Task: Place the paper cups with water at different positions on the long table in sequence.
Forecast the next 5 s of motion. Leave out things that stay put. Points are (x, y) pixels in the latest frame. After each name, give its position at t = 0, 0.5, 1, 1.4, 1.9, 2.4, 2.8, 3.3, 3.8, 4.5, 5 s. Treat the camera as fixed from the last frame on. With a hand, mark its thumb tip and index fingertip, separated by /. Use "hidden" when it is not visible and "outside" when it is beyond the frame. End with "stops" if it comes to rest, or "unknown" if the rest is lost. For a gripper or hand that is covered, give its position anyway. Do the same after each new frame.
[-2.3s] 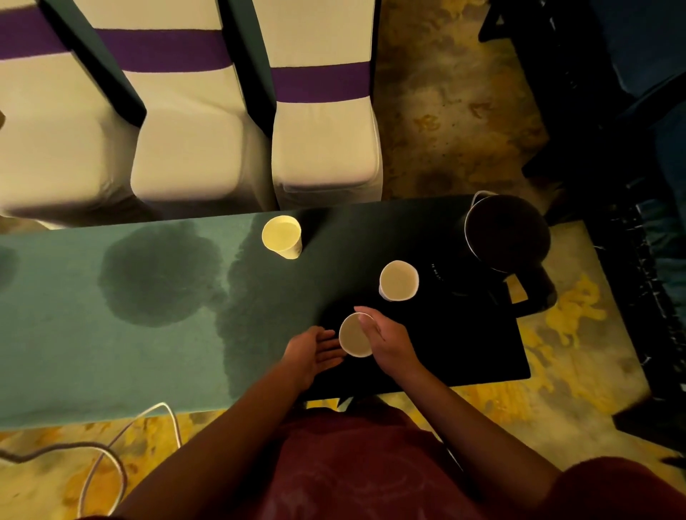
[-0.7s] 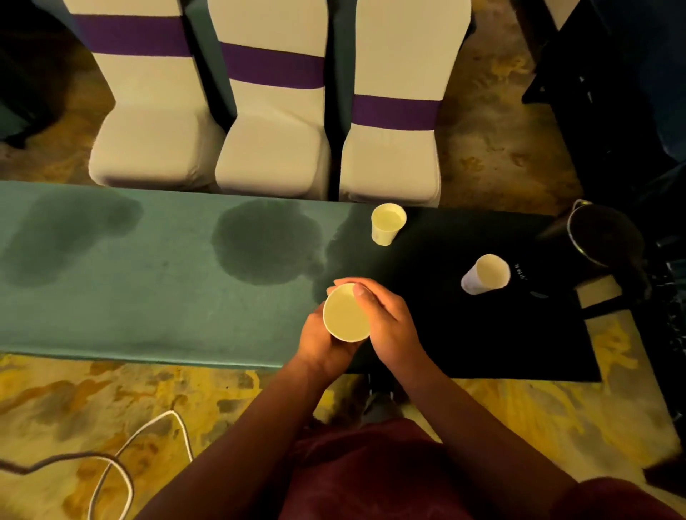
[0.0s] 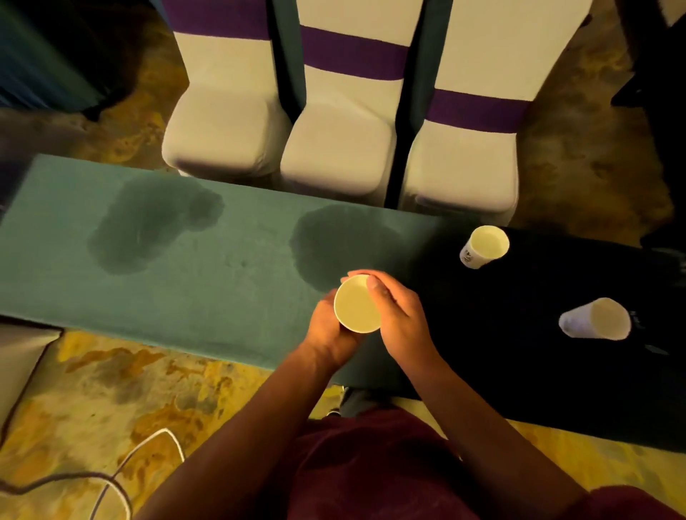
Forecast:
white paper cup: (358, 303) (321, 253) (289, 230) (291, 222) stops
right hand: (372, 279)/(352, 276) (333, 224)/(319, 223) (296, 206)/(289, 205) (300, 204)/(295, 203) (304, 200)/(306, 205) (350, 249)/(349, 251) (430, 296)/(421, 290) (546, 347)/(528, 339) (567, 375)/(550, 362) (657, 331)/(663, 318) (623, 310)/(606, 300)

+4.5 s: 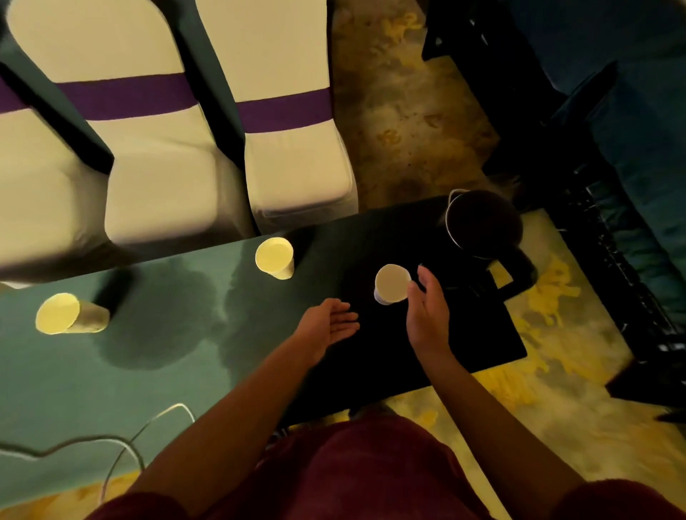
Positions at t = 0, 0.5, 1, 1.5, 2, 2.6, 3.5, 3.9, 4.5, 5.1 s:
white paper cup: (392, 284) (390, 287) (390, 284) (378, 288) (293, 330) (81, 512) outside outside outside outside
left hand: (337, 305)/(351, 312) (361, 291)/(368, 295) (380, 273)/(388, 278) (374, 276)/(380, 273) (282, 320)/(293, 317) (61, 504)/(68, 502) outside outside outside outside
right hand: (413, 284)/(423, 267) (399, 270)/(393, 263) (400, 264)/(389, 262) (391, 262)/(371, 255) (285, 306)/(265, 311) outside/(13, 518) outside outside outside outside

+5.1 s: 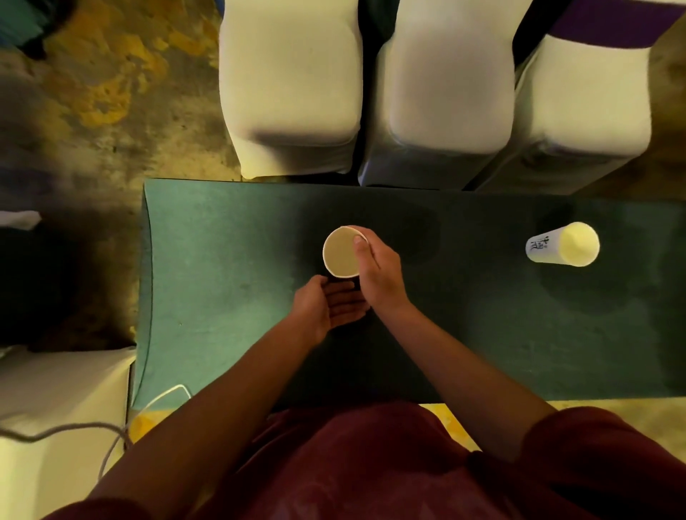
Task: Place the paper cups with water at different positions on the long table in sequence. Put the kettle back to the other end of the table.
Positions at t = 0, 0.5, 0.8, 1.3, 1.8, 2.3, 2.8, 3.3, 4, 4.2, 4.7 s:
white paper cup: (346, 252) (332, 257) (331, 258) (331, 258) (331, 258) (331, 258) hidden hidden hidden hidden hidden
left hand: (324, 280)/(352, 288) (334, 281)/(352, 282) (350, 291)/(378, 302) (448, 328)/(469, 338) (543, 345)/(557, 344) (644, 342)/(651, 353) outside outside outside outside outside
right hand: (358, 237)/(346, 231) (341, 245)/(334, 235) (365, 258)/(368, 235) (482, 316)/(479, 289) (649, 392)/(632, 373) outside outside outside outside outside outside

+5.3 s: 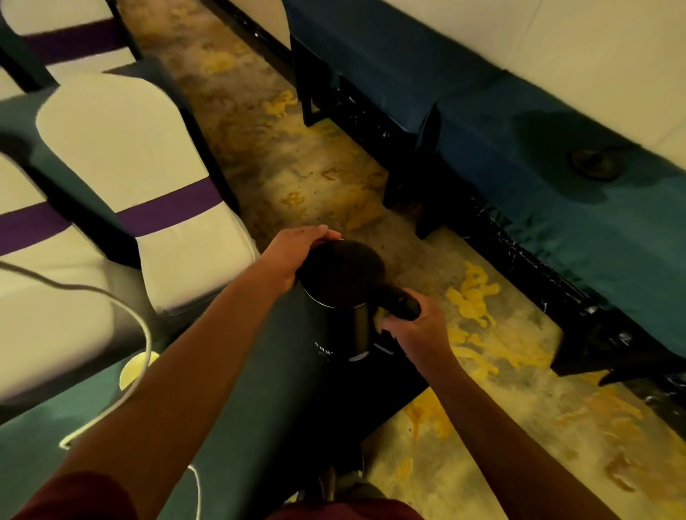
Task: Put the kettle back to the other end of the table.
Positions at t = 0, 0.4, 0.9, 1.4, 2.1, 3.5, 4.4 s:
black electric kettle: (343, 297) (386, 298) (545, 357) outside outside (642, 77) (608, 112)
left hand: (325, 228)/(339, 239) (364, 184)/(391, 194) (623, 173)/outside outside outside outside (627, 54)/(631, 63)
right hand: (384, 323)/(387, 318) (452, 343)/(460, 357) outside outside outside outside (660, 110)/(665, 106)

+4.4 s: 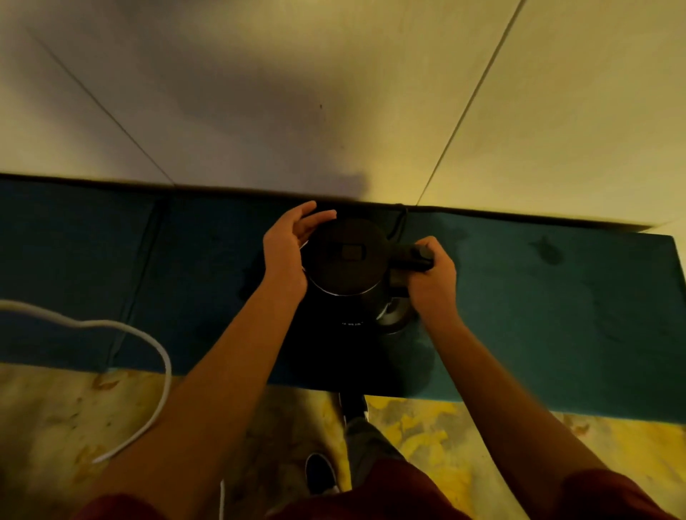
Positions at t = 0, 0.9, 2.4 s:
black electric kettle: (348, 272) (398, 269) (397, 291)
left hand: (304, 213)/(319, 208) (375, 212)/(386, 209) (349, 252)/(357, 245)
right hand: (409, 266)/(412, 264) (450, 265)/(460, 269) (456, 300)/(468, 287)

